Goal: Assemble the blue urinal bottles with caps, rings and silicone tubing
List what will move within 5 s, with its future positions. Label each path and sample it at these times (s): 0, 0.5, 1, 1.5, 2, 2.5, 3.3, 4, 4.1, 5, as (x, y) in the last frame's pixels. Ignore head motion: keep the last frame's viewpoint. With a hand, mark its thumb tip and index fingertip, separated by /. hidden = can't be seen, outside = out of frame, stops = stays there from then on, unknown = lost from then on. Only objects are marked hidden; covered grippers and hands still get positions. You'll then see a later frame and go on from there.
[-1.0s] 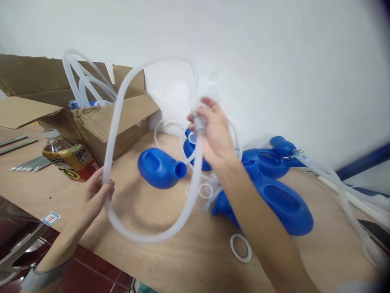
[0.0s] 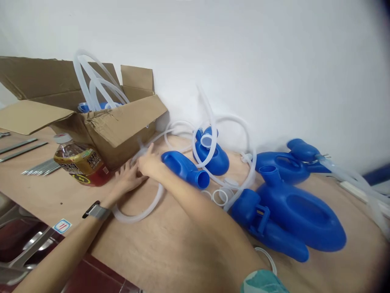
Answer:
translucent silicone tube with cap: (137, 218) (154, 224) stops
blue urinal bottle: (182, 168) (183, 174) (192, 175) (177, 166) (186, 163) (181, 162) stops
blue funnel cup with handle: (209, 136) (209, 136) (209, 136) (210, 138) (225, 145) stops
translucent cap with strap: (207, 141) (207, 141) (207, 141) (207, 142) (216, 147) (223, 148) (223, 167) hidden hidden (205, 204)
small white ring: hidden hidden hidden hidden hidden hidden (220, 146) (220, 145) (219, 146) (215, 188)
translucent silicone tube with cap: (216, 120) (216, 120) (216, 120) (216, 120) (226, 106) (240, 99) (235, 102) (232, 104) (232, 103) (230, 98)
blue urinal bottle: (213, 159) (213, 159) (213, 159) (213, 159) (225, 175) (233, 177) stops
left hand: (147, 174)/(141, 161) (145, 163)/(147, 160) (183, 172)/(181, 155) (179, 176)/(180, 160) (187, 148)/(189, 137) (227, 144)/(223, 141) (213, 166)/(216, 164) (213, 173)/(212, 170) (218, 175)/(213, 167) (218, 182)/(212, 175)

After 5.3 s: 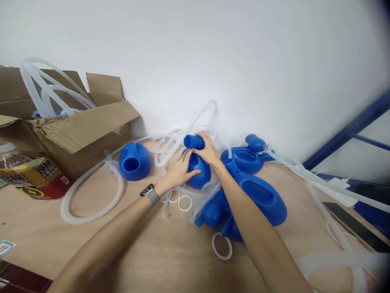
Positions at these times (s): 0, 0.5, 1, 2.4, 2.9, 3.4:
blue funnel cup with handle: (194, 142) (187, 147) (169, 157) (161, 169) (169, 192) (176, 214)
translucent silicone tube with cap: (200, 112) (196, 120) (194, 101) (174, 102) (173, 104) (193, 121)
left hand: (198, 170)/(192, 149) (188, 153)/(184, 148) (171, 163)/(155, 168) (157, 177)/(148, 172) unknown
right hand: (190, 150)/(193, 134) (193, 153)/(189, 134) (192, 153)/(185, 152) (179, 172)/(180, 159) (196, 154)/(195, 154) (199, 166)/(199, 153)

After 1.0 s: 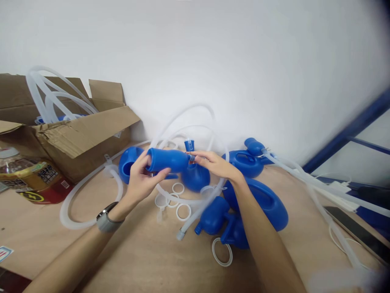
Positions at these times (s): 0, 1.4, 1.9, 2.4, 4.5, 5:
blue funnel cup with handle: (168, 161) (160, 174) (168, 197) (175, 219) (174, 222) (174, 222)
translucent silicone tube with cap: (192, 107) (172, 108) (172, 109) (191, 125) (190, 203) (194, 199)
left hand: (170, 167)/(154, 173) (155, 181)/(147, 176) unknown
right hand: (191, 157)/(183, 156) (178, 176)/(179, 163) (195, 158)/(194, 158) (198, 169)/(198, 157) unknown

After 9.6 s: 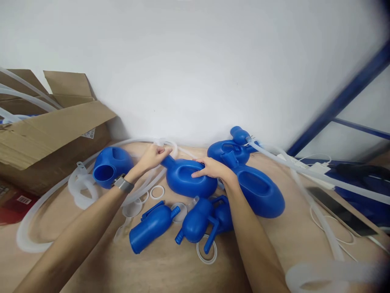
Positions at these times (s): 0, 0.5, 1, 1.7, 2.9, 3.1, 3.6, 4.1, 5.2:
blue urinal bottle: (191, 177) (192, 177) (198, 172) (201, 176) stops
small white ring: (165, 151) (148, 148) (162, 192) hidden hidden hidden hidden (161, 194) (161, 194)
blue funnel cup with handle: (240, 135) (240, 135) (240, 135) (240, 136) (229, 132) (228, 125) (274, 126) (296, 149) (206, 177)
translucent cap with strap: hidden hidden hidden hidden hidden (220, 116) (257, 110) (183, 151) hidden
small white ring: hidden hidden hidden hidden hidden hidden hidden (275, 138) (178, 175)
translucent silicone tube with cap: (305, 195) (305, 195) (305, 195) outside outside outside outside outside (344, 147)
left hand: (172, 150)/(156, 157) (159, 141)/(145, 153) (171, 195)/(162, 198) (237, 136)/(233, 131) (230, 123)/(224, 122) (231, 115)/(223, 113) (251, 126)/(262, 116) (179, 139)/(195, 132) (177, 199)/(177, 188)
right hand: (190, 177)/(189, 164) (193, 175)/(189, 165) (199, 166)/(202, 160) (250, 141)/(250, 142) (247, 148)/(245, 140) (244, 145)/(254, 133) (269, 135)/(286, 113) (285, 163)/(293, 134) (208, 190)/(201, 158)

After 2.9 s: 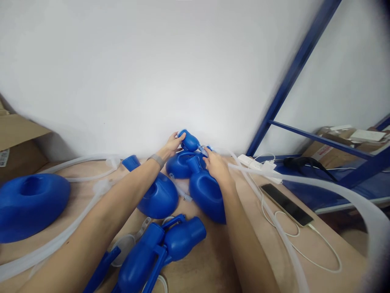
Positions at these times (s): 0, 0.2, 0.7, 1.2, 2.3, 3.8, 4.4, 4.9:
blue funnel cup with handle: (189, 141) (186, 134) (210, 136) (226, 161) (127, 209) (92, 206) (88, 197) (108, 177)
translucent cap with strap: hidden (175, 126) (191, 121) (116, 173) hidden hidden hidden hidden
small white ring: hidden hidden hidden (203, 148) (127, 200) (78, 254) stops
translucent silicone tube with cap: (329, 186) (320, 176) hidden hidden hidden hidden hidden hidden
left hand: (187, 132)/(183, 131) (185, 124)/(179, 122) (188, 137)/(198, 127) (107, 161)/(133, 148) (67, 259)/(80, 236) (73, 235)/(54, 185) (80, 214)/(57, 175) (102, 191)/(72, 168)
right hand: (204, 156)/(203, 148) (200, 154)/(208, 140) (204, 147)/(217, 122) (217, 176)/(220, 145) (133, 225)/(123, 185) (142, 180)/(141, 189) (149, 181)/(130, 179) (158, 167)/(154, 162)

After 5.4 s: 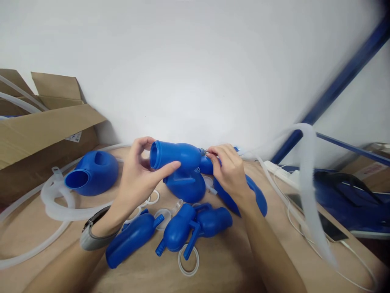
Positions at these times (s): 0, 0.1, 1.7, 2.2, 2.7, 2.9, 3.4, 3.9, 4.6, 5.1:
blue funnel cup with handle: (176, 156) (175, 156) hidden hidden (22, 214) stops
translucent silicone tube with cap: (308, 142) (293, 141) (265, 189) (343, 170) (343, 170) (339, 158) (351, 158) (349, 173) (322, 200) (276, 222)
right hand: (210, 153)/(203, 155) (206, 156)/(198, 157) (212, 160)/(213, 161) (247, 150)/(245, 143) (233, 154)/(231, 145) (226, 148)/(228, 147) (235, 134)/(233, 142) (243, 143)/(249, 149) (244, 140)/(251, 151) (212, 135)/(214, 148)

